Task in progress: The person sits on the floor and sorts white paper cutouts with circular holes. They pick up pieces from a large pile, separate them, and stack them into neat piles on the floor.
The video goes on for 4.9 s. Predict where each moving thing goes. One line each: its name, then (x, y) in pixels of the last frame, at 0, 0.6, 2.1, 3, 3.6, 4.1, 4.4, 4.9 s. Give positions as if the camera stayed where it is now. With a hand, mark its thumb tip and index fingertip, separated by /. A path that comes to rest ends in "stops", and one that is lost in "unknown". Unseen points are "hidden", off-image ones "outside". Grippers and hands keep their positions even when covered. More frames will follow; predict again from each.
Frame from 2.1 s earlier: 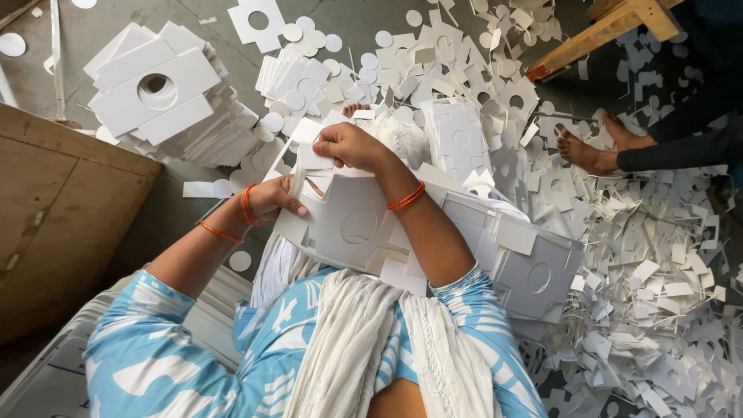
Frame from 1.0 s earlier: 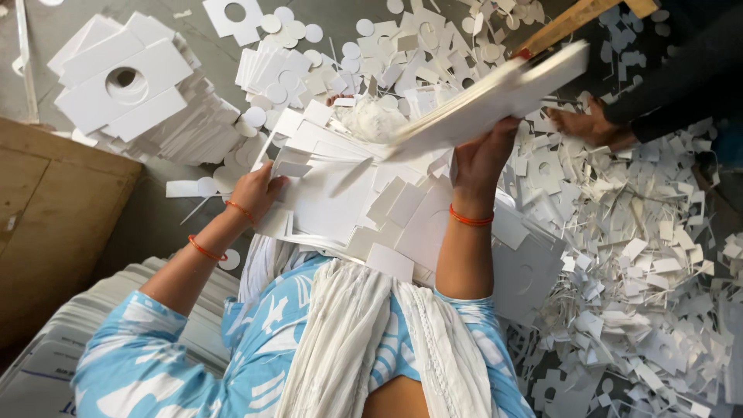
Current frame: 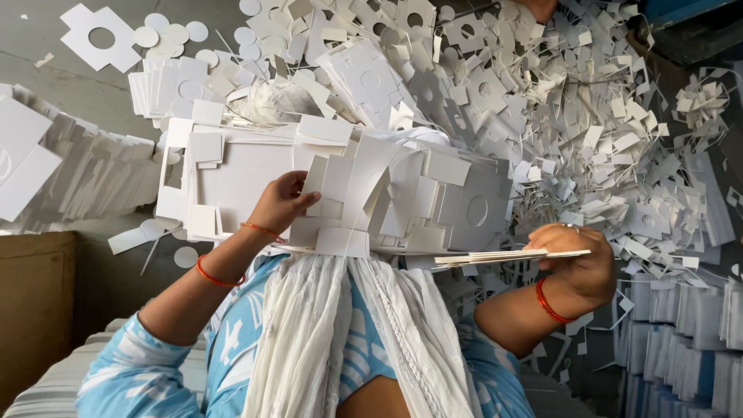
stack of white die-cut cards with scored circle: (511, 257) (481, 198) (585, 211) (533, 203) (559, 180) (460, 211) (448, 204) (400, 205)
single white cutout with round hole: (354, 186) (243, 117) (335, 179) (365, 194) hidden hidden hidden hidden
left hand: (317, 196)/(313, 178) (170, 136)/(170, 131) (274, 154)/(269, 134) (304, 154)/(286, 168) (357, 140)/(361, 106) (330, 188)/(319, 156) (328, 194)/(329, 178) (339, 208)/(346, 195)
right hand: (537, 262)/(543, 251) (512, 189)/(508, 173) (584, 225)/(643, 158) (564, 185)/(555, 183) (613, 161)/(610, 145) (477, 164)/(470, 156) (470, 174)/(462, 164) (402, 188)/(397, 160)

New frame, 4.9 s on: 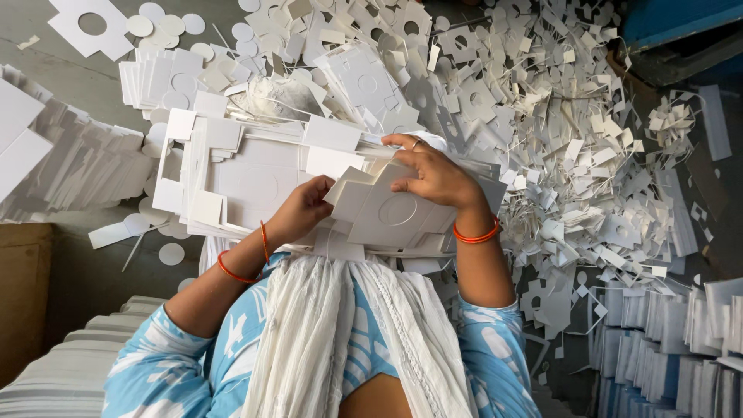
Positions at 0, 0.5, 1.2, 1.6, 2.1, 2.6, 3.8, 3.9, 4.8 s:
stack of white die-cut cards with scored circle: (392, 209) (392, 207) (379, 210) (327, 244) (173, 81) (345, 182) (268, 140) (226, 107) (399, 209)
thin white scrap paper strip: hidden hidden hidden hidden hidden hidden (497, 190) (513, 214) hidden
left hand: (333, 210)/(340, 197) (329, 200)/(349, 176) (328, 203)/(332, 188) (261, 228)/(268, 224) (143, 147)/(126, 125) (286, 192)/(252, 140) (229, 158)/(220, 145) (187, 146)/(179, 133) (341, 203)/(338, 193)
right hand: (397, 193)/(394, 165) (396, 188)/(393, 165) (439, 182)/(438, 187) (449, 142)/(448, 155) (454, 157)/(447, 144) (420, 211)/(420, 159) (549, 192)/(535, 190) (594, 223)/(578, 216) (461, 238)/(472, 193)

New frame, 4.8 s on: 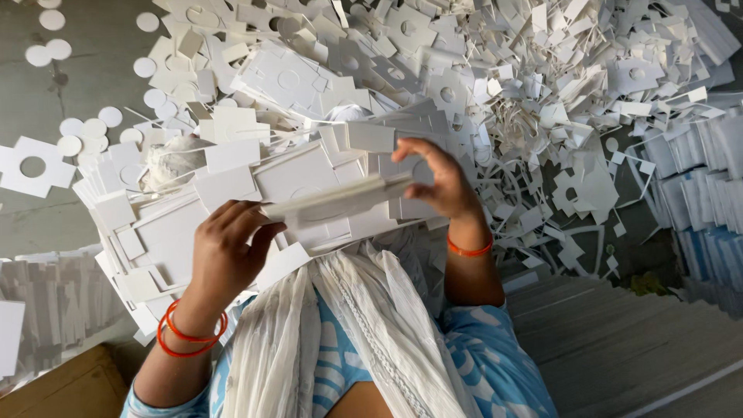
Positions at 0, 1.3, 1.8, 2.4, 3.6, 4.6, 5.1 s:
stack of white die-cut cards with scored circle: (337, 200) (224, 237) stops
stack of white die-cut cards with round center: (420, 174) (407, 165) (414, 167) (427, 176) (421, 176) (428, 191) (430, 198)
white scrap paper frame with tabs: hidden (346, 141) (346, 141) (389, 124) (350, 118) (440, 97) (432, 93)
left hand: (276, 225)/(266, 219) (360, 192)/(351, 170) (388, 179)/(383, 169) (396, 195)/(392, 189) (386, 197)/(381, 183) (387, 210)/(380, 191) (388, 210)/(384, 198)
right hand: (410, 196)/(401, 145) (414, 122)/(429, 106) (417, 116)/(449, 84) (375, 113)/(386, 105) (357, 114)/(352, 95) (441, 133)/(431, 113) (433, 114)/(432, 93)

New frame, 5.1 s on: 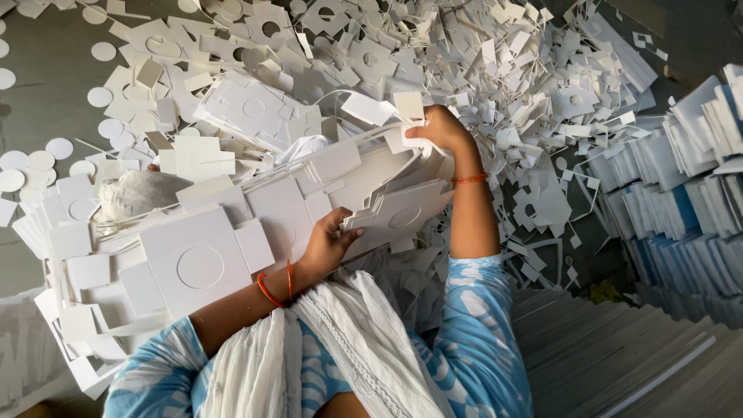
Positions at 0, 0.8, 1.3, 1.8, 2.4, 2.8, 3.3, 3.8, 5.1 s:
stack of white die-cut cards with round center: (401, 215) (386, 218) (382, 224) (381, 228) (381, 203) (339, 185) (367, 163) (367, 167) (225, 241)
white scrap paper frame with tabs: (397, 118) (404, 138) (409, 153) (405, 152) hidden hidden hidden hidden hidden
left hand: (361, 229)/(357, 218) (343, 234)/(341, 227) (333, 236)/(329, 233) (331, 235)/(326, 232) (311, 215)/(310, 207) (286, 217)/(271, 187) (317, 194)/(311, 170) (306, 195)/(311, 165) (173, 269)/(137, 250)
right hand: (399, 137)/(397, 118) (427, 182)/(436, 149) (441, 156)/(443, 146) (421, 181)/(422, 172) (468, 208)/(474, 159) (396, 195)/(407, 153) (393, 162)/(415, 141) (398, 169)/(409, 141) (277, 218)/(282, 183)

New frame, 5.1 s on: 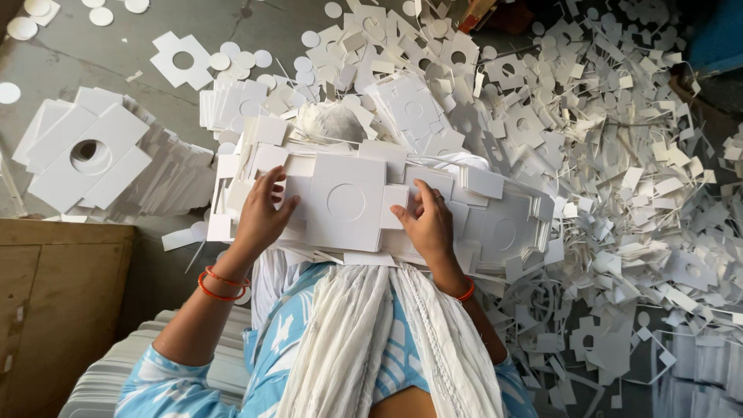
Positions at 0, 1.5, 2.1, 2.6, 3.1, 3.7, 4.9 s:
stack of white die-cut cards with round center: (346, 202) (383, 198) (380, 251) (368, 261) (366, 244) (369, 227) (384, 244)
left hand: (296, 198)/(283, 168) (352, 219)/(359, 192) (343, 287)/(373, 255) (331, 299)/(356, 280) (338, 280)/(345, 256) (329, 207)/(333, 197) (364, 271)/(380, 238)
right hand: (395, 210)/(417, 184) (410, 200)/(426, 185) (416, 192)/(412, 199) (396, 190)/(389, 208) (408, 206)/(404, 189) (403, 219)/(427, 185) (404, 247)/(437, 205)

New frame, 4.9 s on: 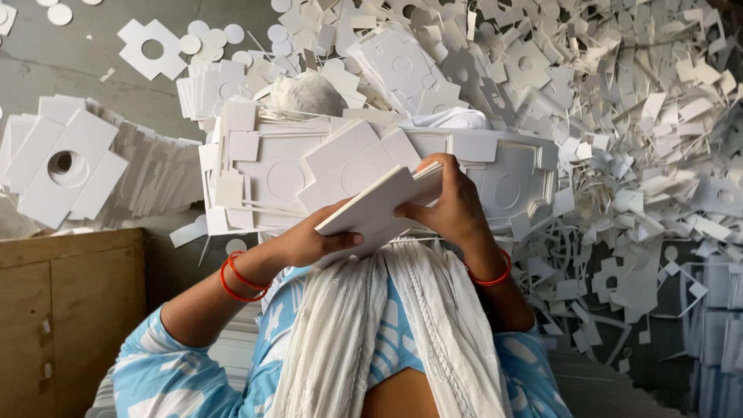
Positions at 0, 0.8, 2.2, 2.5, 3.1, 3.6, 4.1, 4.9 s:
stack of white die-cut cards with round center: (377, 211) (380, 221) (325, 178) (326, 178) (362, 183) (411, 195) (469, 180) (470, 181)
small stack of white paper discs: hidden hidden (330, 188) (343, 180) hidden hidden (393, 210) (393, 210)
left hand: (360, 241)/(373, 206) (358, 260)/(372, 230) (304, 190)/(305, 168) (294, 183)/(301, 167) (330, 215)/(340, 201) (350, 228)/(354, 160) (316, 178)/(297, 142) (314, 193)/(280, 143)
right hand: (399, 211)/(428, 164) (413, 176)/(417, 186) (339, 211)/(349, 187) (364, 189)/(367, 176) (435, 198)/(477, 123) (472, 174)/(478, 155) (499, 162)/(529, 142) (383, 169)/(395, 139)

